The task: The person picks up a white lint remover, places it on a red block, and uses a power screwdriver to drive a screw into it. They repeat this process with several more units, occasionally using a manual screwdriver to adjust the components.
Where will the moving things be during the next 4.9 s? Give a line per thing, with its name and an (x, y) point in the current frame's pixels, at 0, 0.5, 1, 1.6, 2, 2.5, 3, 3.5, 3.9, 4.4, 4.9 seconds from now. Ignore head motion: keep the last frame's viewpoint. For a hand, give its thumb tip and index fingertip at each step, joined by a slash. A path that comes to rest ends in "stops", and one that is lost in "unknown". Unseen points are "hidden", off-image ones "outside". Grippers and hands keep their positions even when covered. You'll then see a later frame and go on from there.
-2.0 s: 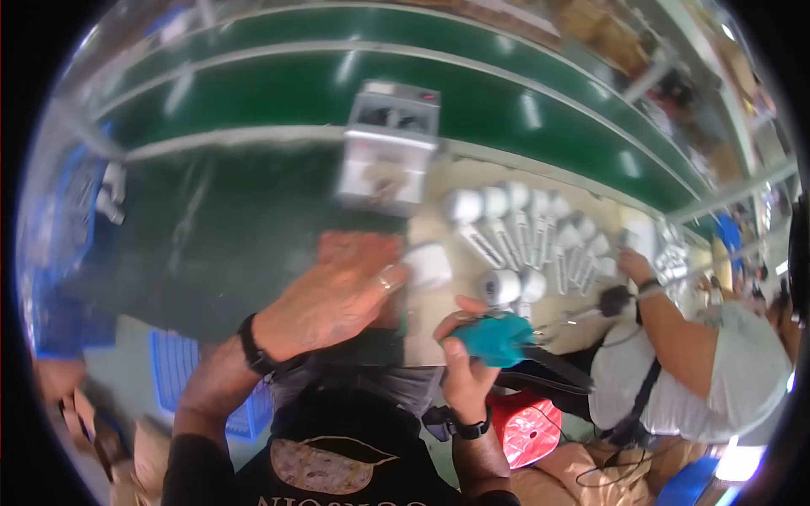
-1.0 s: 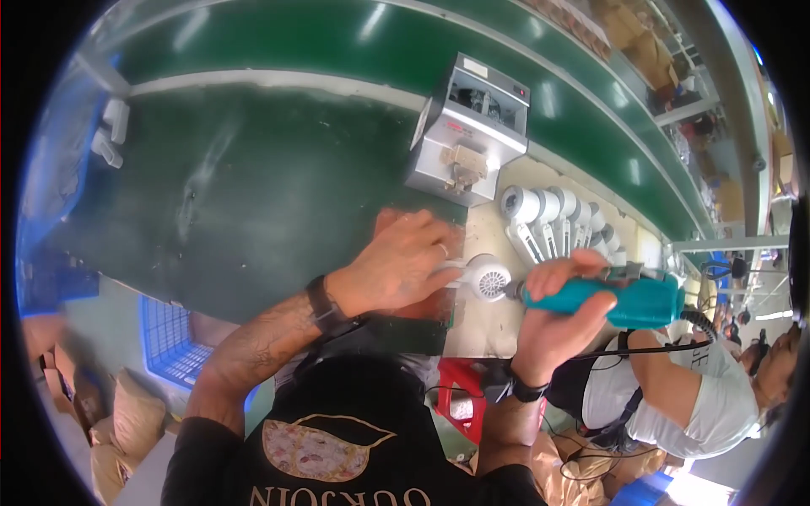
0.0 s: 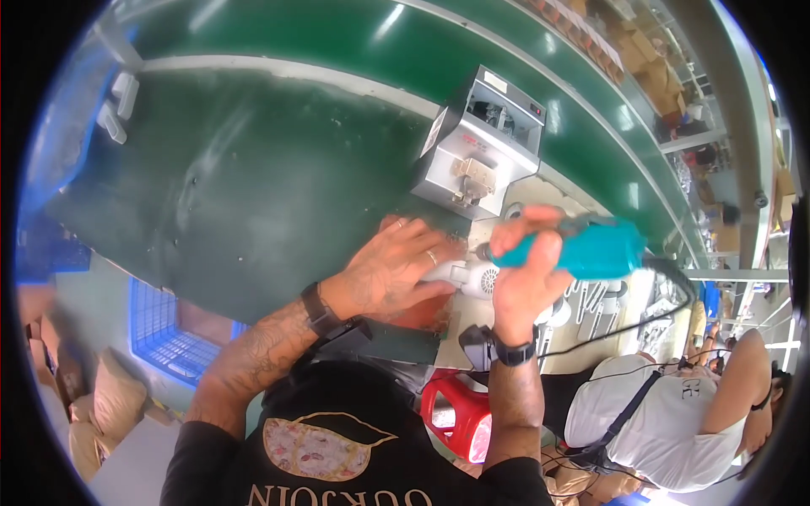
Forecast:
teal power screwdriver: (572, 250) (560, 263) (551, 255) (554, 173) (576, 282) (555, 289) (509, 278) (590, 385) (541, 322) (501, 372) (518, 378)
white lint remover: (461, 275) (457, 275) (457, 275) (446, 273) (461, 275) (457, 274) (442, 274) (291, 272) (180, 337) (199, 327) (199, 327)
blue plastic crate: (184, 335) (184, 335) (184, 335) (184, 335) (184, 335) (184, 335) (184, 335) (184, 335) (184, 335) (181, 309) (193, 305)
left hand: (448, 289)/(460, 250) (447, 291)/(461, 252) (447, 288)/(460, 250) (449, 290)/(460, 257) (445, 278)/(460, 252) (441, 280)/(458, 253) (428, 286)/(448, 257) (288, 300)/(276, 270) (195, 339)/(192, 344) (263, 293)/(261, 282) (280, 291)/(279, 285)
right hand: (548, 233)/(528, 211) (539, 251)/(519, 226) (522, 242)/(506, 239) (525, 151)/(507, 152) (560, 272)/(537, 236) (530, 280)/(514, 253) (477, 271)/(471, 261) (613, 388)/(584, 359) (577, 317)/(536, 292) (554, 371)/(520, 344) (551, 379)/(514, 343)

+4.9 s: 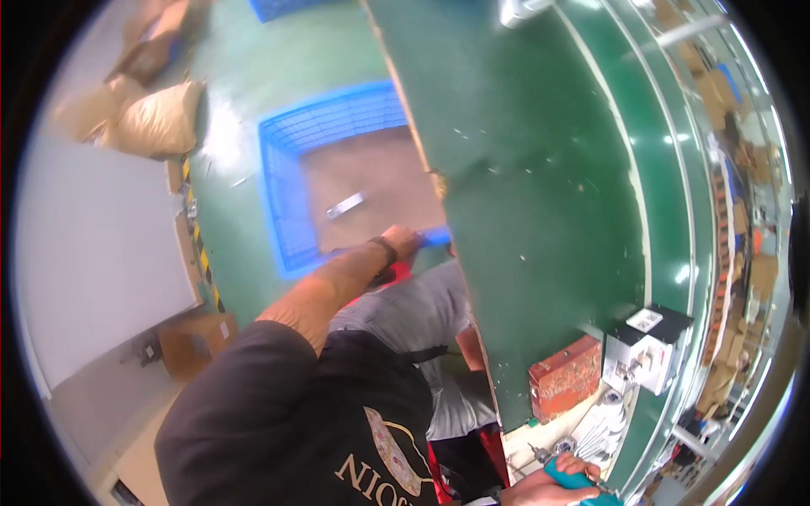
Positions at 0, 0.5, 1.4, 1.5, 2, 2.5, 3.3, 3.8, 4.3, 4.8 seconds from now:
teal power screwdriver: (580, 484) outside outside (548, 501) (582, 464) (618, 491) (669, 405) (640, 445) (632, 440) (655, 433)
white lint remover: (619, 408) (619, 408) (607, 405) (612, 403) (587, 422) (578, 415) (584, 395) (585, 402) stops
blue plastic crate: (357, 177) (383, 240) (352, 207) stops
left hand: (412, 249)/(415, 244) (373, 240)/(381, 235) (591, 428)/(601, 409) (598, 419)/(608, 403) (573, 411)/(594, 412) (563, 411)/(579, 402) (569, 404)/(594, 392) stops
right hand: (602, 494)/(591, 465) outside/(573, 481) outside/(549, 479) (547, 501)/(553, 476) (578, 461)/(587, 440) (620, 498)/(627, 455) (671, 389)/(667, 377) (643, 435)/(639, 411) (634, 428)/(626, 412) (661, 415)/(656, 398)

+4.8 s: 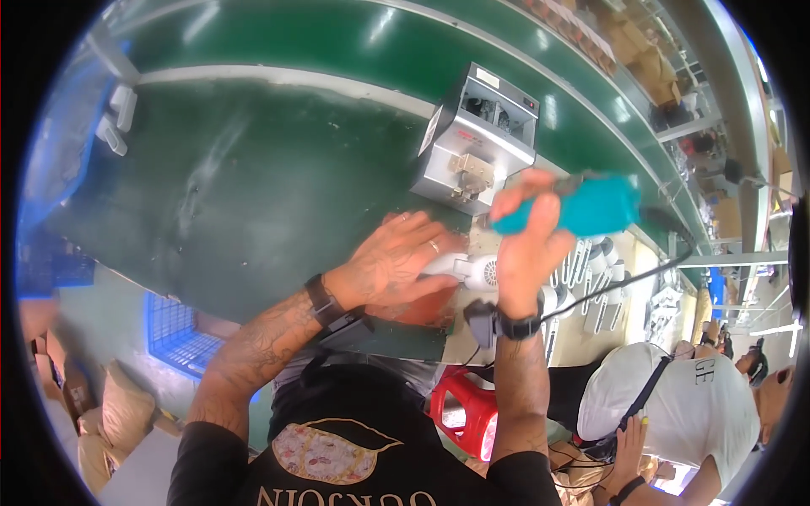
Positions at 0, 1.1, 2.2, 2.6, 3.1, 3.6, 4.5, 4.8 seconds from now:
teal power screwdriver: (572, 210) (560, 274) (568, 368) (549, 384) (566, 422) (559, 408) (595, 230) (546, 149)
white lint remover: (461, 268) (458, 264) (206, 208) (239, 183) stops
white lint remover: (534, 314) (534, 314) (534, 314) (534, 314) (534, 311) (523, 295) (469, 272) (448, 267)
left hand: (449, 282)/(460, 245) (444, 274)/(460, 244) (200, 239)/(187, 218) (352, 212)/(343, 171) (525, 352)/(542, 328) (507, 317)/(527, 303) (453, 279)/(457, 253) (453, 284)/(459, 248)
right hand: (544, 188)/(522, 176) (538, 272)/(518, 239) (565, 386)/(532, 341) (531, 405)/(510, 351) (531, 422)/(533, 396) (534, 424)/(521, 374) (579, 220)/(549, 189) (520, 136)/(505, 130)

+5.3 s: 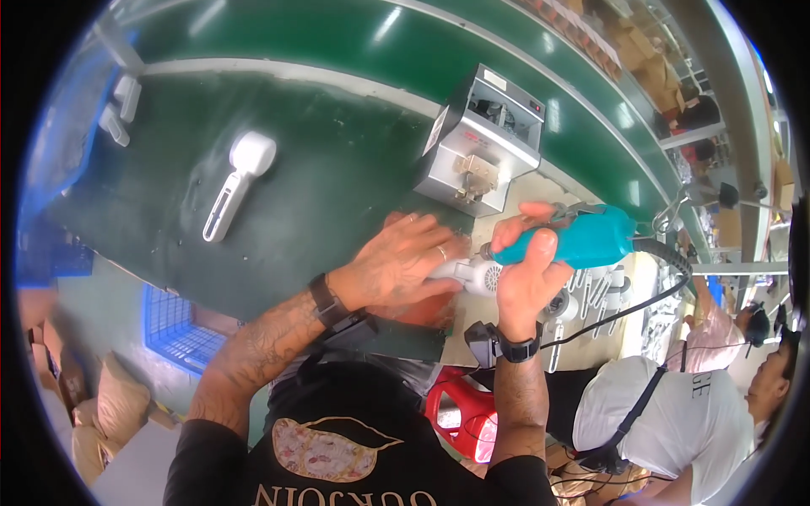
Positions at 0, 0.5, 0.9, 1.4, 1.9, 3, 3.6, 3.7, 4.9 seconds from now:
teal power screwdriver: (567, 240) (552, 250) (549, 245) (549, 160) (567, 269) (565, 308) (580, 363) (579, 365) (563, 397)
white lint remover: (463, 272) (459, 274) (459, 271) (447, 267) (463, 271) (458, 285) (383, 215) (360, 199) (283, 175)
left hand: (452, 286)/(460, 250) (452, 286)/(458, 253) (452, 285)/(454, 251) (448, 285)/(457, 251) (448, 271)/(463, 247) (433, 291)/(454, 272) (345, 262)/(340, 234) (325, 247)/(316, 223) (533, 262)/(544, 237)
right hand: (545, 232)/(526, 204) (529, 243)/(510, 225) (523, 238)/(503, 228) (523, 146)/(508, 140) (547, 262)/(527, 232) (557, 305)/(525, 278) (591, 378)/(562, 324) (590, 381)/(562, 328) (540, 399)/(532, 362)

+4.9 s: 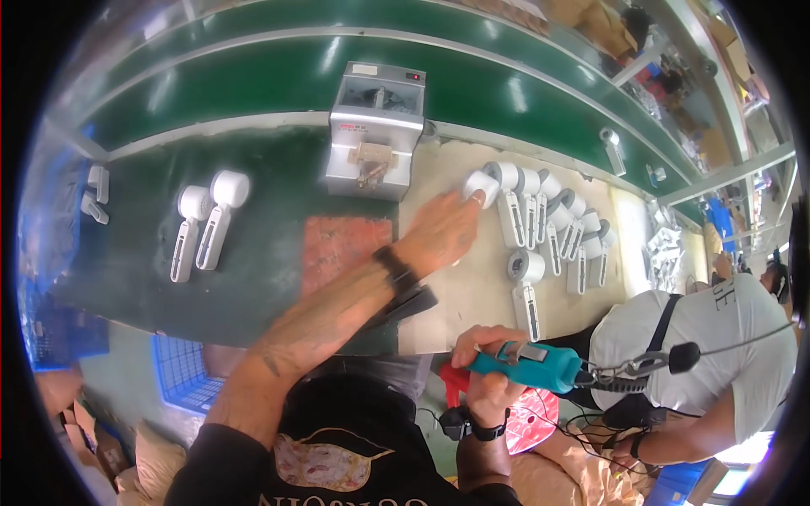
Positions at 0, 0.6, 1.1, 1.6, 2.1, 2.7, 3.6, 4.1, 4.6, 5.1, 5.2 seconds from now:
teal power screwdriver: (526, 364) (485, 275) (452, 158) (465, 240) (424, 236) (414, 240) (409, 242) (444, 197) (416, 105) (418, 147) (454, 171)
white lint remover: (473, 202) (373, 254) (357, 259) (357, 256) (345, 260) (342, 262) (337, 264) (361, 261) (350, 257) (366, 251) (369, 252)
left hand: (478, 229)/(481, 200) (378, 271)/(384, 244) (381, 274)/(379, 248) (380, 275)/(364, 259) (380, 274)/(367, 248) (378, 274)/(367, 249) (378, 274)/(366, 249) (381, 275)/(380, 241) (387, 273)/(385, 235) (371, 265)/(369, 236) (376, 267)/(377, 236)
right hand: (490, 371)/(483, 331) (460, 291)/(438, 248) (429, 153)/(409, 137) (454, 255)/(422, 201) (381, 252)/(387, 209) (370, 257)/(381, 209) (360, 256)/(375, 211) (424, 197)/(400, 162) (390, 101)/(380, 106) (367, 164)/(368, 165) (389, 181)/(389, 175)

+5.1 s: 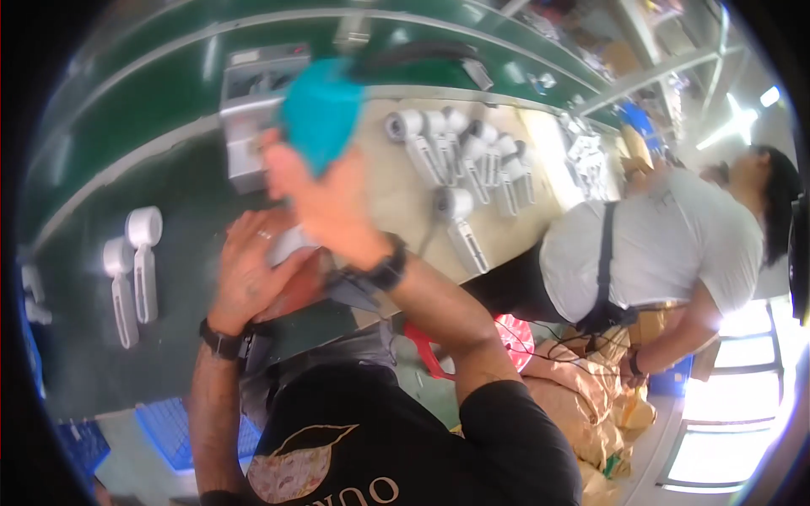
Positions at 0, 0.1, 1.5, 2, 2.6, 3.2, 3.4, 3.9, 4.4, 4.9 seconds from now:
teal power screwdriver: (319, 116) (362, 130) (337, 85) (316, 96) (370, 185) (371, 201) (436, 244) (420, 274) (398, 275) (410, 295)
white lint remover: (294, 242) (303, 240) (318, 235) (310, 237) (312, 239) (307, 245) (332, 270) (180, 246) (173, 247) (172, 247)
left hand: (304, 252)/(294, 223) (310, 253)/(301, 221) (313, 254)/(302, 218) (309, 251)/(301, 219) (309, 251)/(303, 218) (310, 259)/(308, 222) (310, 289)/(312, 260) (179, 273)/(162, 251) (173, 271)/(157, 253) (172, 269)/(155, 251)
right hand: (269, 150)/(271, 151) (296, 160)/(296, 154) (294, 92)/(286, 102) (284, 105)/(279, 114) (342, 199)/(330, 182) (333, 220)/(327, 214) (399, 263)/(365, 234) (387, 308)/(360, 268) (366, 310)/(345, 270) (369, 335)/(359, 296)

